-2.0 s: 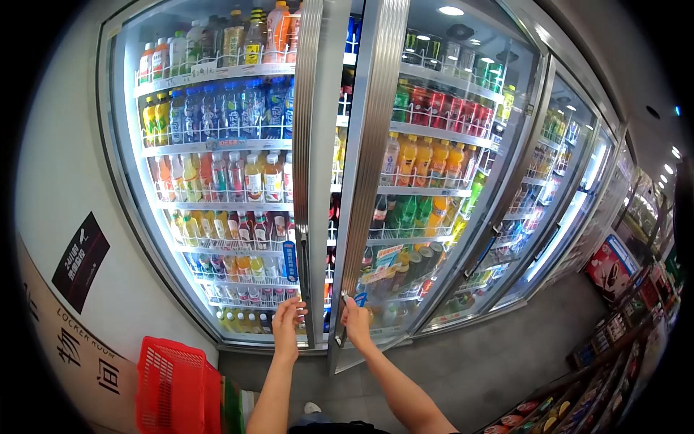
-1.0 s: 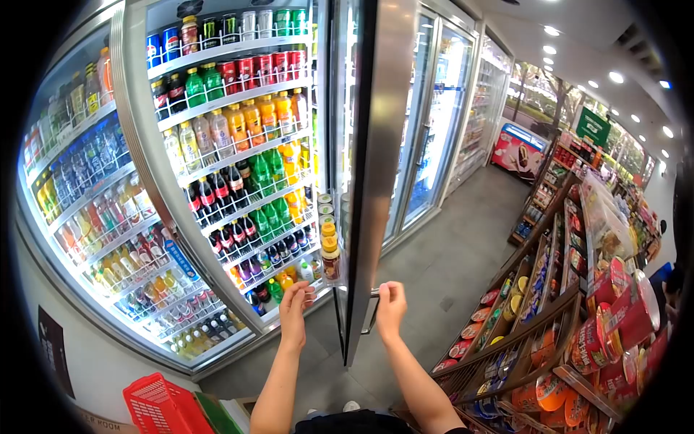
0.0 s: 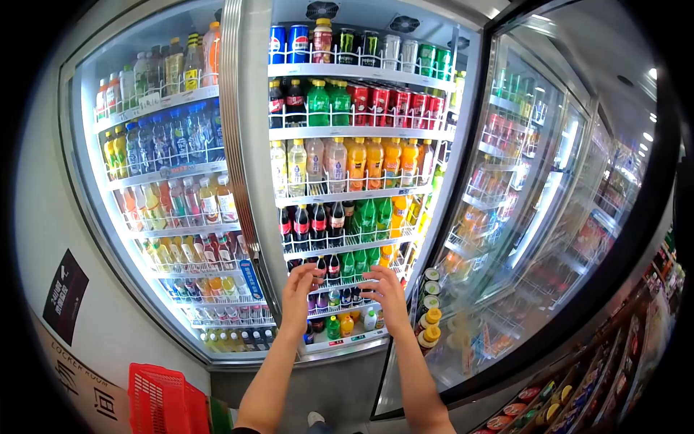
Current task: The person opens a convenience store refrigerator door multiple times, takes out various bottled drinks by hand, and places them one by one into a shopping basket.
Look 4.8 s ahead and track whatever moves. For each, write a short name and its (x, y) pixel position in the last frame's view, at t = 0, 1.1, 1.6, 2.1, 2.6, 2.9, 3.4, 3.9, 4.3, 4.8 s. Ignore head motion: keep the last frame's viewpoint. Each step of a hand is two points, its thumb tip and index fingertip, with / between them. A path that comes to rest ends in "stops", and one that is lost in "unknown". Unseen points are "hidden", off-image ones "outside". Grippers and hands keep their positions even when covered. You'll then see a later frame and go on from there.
green Sprite bottle: (318, 105) (318, 105) (318, 105) (318, 107) (325, 94) (328, 100) (324, 170) (288, 248) (259, 293) (208, 358)
left hand: (309, 275)/(315, 268) (293, 131)/(304, 129) (301, 93)/(301, 98) (303, 91)/(308, 100) (315, 96)/(313, 87) (325, 117)/(317, 92) (316, 189)/(308, 169) (289, 270)/(280, 248) (265, 322)/(246, 297) (217, 377)/(198, 360)
right hand: (382, 278)/(373, 268) (352, 152)/(343, 152) (339, 98)/(333, 95) (333, 95)/(328, 108) (335, 106)/(335, 93) (343, 112)/(342, 101) (324, 192)/(326, 182) (295, 270)/(295, 254) (269, 317)/(264, 298) (220, 375)/(209, 347)

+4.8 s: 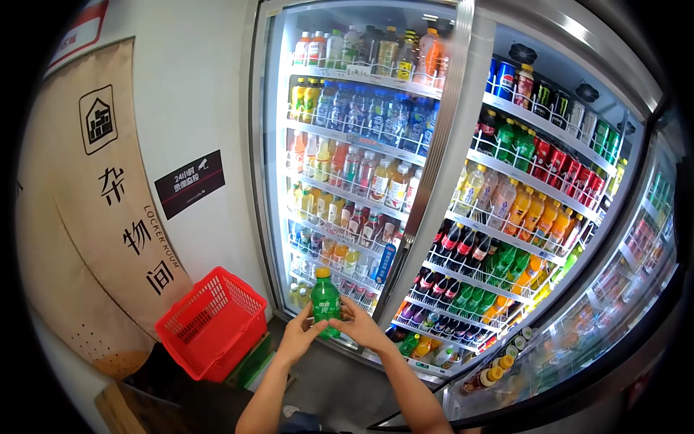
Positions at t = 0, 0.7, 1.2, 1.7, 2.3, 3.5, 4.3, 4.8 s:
green Sprite bottle: (325, 304) (245, 288) (196, 306) (191, 332) (201, 348) (208, 341) stops
left hand: (325, 323)/(313, 300) (242, 300)/(236, 288) (196, 317)/(191, 310) (191, 337)/(188, 337) (207, 353)/(204, 350) (187, 336)/(181, 332) (216, 295)/(219, 290) (319, 290)/(323, 287)
right hand: (329, 324)/(334, 296) (248, 298)/(253, 280) (198, 310)/(198, 299) (196, 337)/(197, 335) (204, 352)/(205, 347) (208, 323)/(207, 325) (261, 281)/(255, 280) (375, 286)/(367, 283)

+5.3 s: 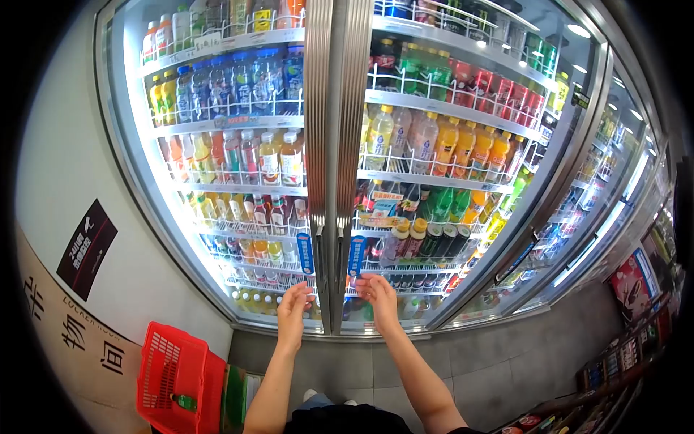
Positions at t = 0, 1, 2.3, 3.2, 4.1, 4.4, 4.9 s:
glass refrigerator door: (455, 168) (457, 167) (469, 208) (532, 307) (592, 276) stops
left hand: (302, 295)/(305, 284) (262, 282)/(271, 277) (299, 330)/(309, 328) (421, 427)/(431, 418) (394, 306)/(402, 298) (399, 257)/(406, 251) (406, 197)/(413, 191)
right hand: (374, 279)/(364, 277) (338, 229)/(336, 245) (360, 309)/(354, 327) (486, 431)/(484, 430) (474, 293)/(465, 288) (466, 273)/(456, 267) (453, 216)/(444, 211)

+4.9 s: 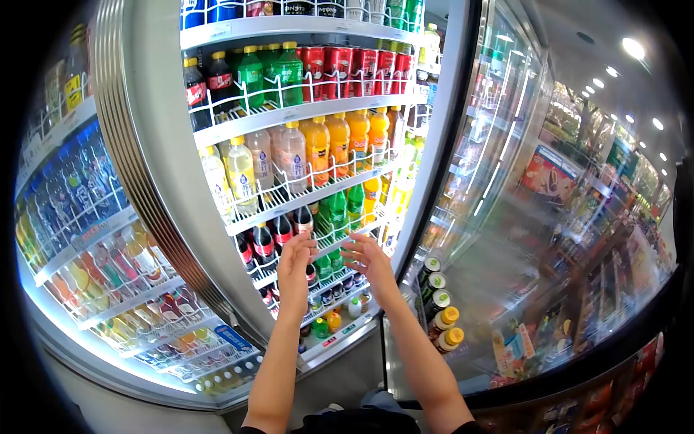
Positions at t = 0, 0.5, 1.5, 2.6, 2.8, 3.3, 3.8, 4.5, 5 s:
clear soda water bottle with yellow cap: (291, 156) (291, 156) (295, 157) (346, 234) (352, 255) (342, 307) (285, 403) outside outside
left hand: (305, 248)/(309, 235) (273, 160)/(274, 157) (283, 159)/(284, 151) (335, 258)/(335, 239) (350, 290)/(335, 258) (359, 352)/(326, 316) outside/(275, 421) outside unknown
right hand: (368, 242)/(352, 236) (327, 160)/(316, 153) (331, 155)/(309, 156) (367, 253)/(363, 232) (374, 272)/(364, 256) (391, 326)/(362, 296) (322, 425)/(300, 395) outside outside

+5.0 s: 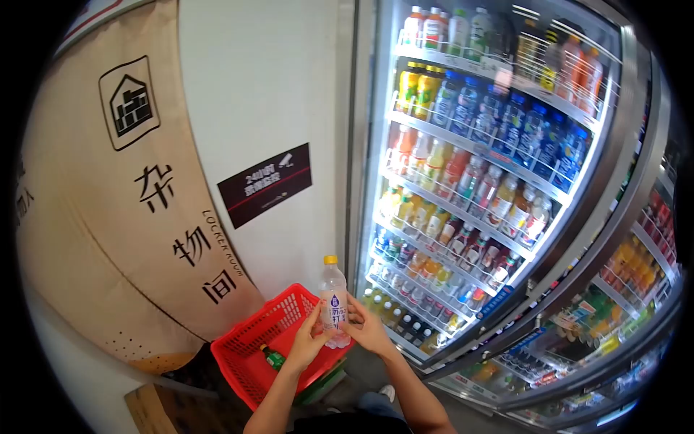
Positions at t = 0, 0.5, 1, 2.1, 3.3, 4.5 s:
clear soda water bottle with yellow cap: (334, 303) (283, 325) (290, 341) (286, 353) (274, 363) (281, 364)
left hand: (335, 331)/(319, 302) (295, 342)/(280, 330) (301, 354)/(286, 348) (298, 363)/(298, 360) (284, 384)/(283, 381) (407, 322)/(409, 312)
right hand: (341, 325)/(348, 294) (296, 336)/(288, 312) (300, 350)/(293, 335) (291, 365)/(296, 349) (281, 366)/(279, 362) (459, 322)/(451, 314)

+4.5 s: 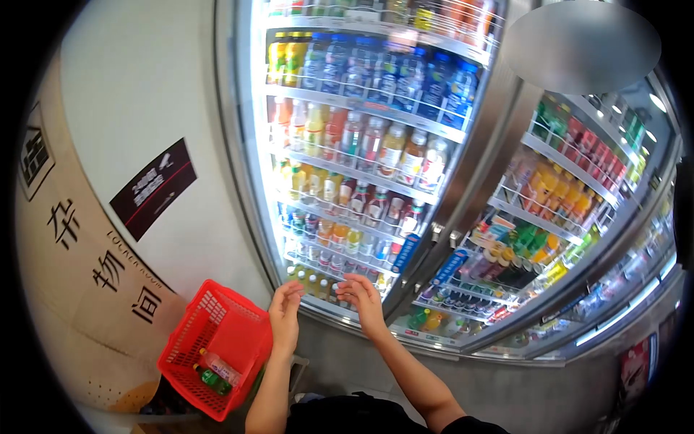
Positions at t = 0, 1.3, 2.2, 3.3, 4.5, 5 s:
glass refrigerator door: (537, 217) (547, 198) (533, 199) (562, 223) (596, 381) (636, 349)
left hand: (296, 294)/(297, 283) (361, 265)/(366, 257) (360, 264)/(367, 262) (413, 296)/(421, 295) (481, 414)/(490, 407) (530, 328)/(537, 322)
right hand: (355, 283)/(345, 277) (452, 240)/(437, 251) (453, 241)/(443, 253) (454, 284)/(442, 297) outside (575, 350)/(571, 342)

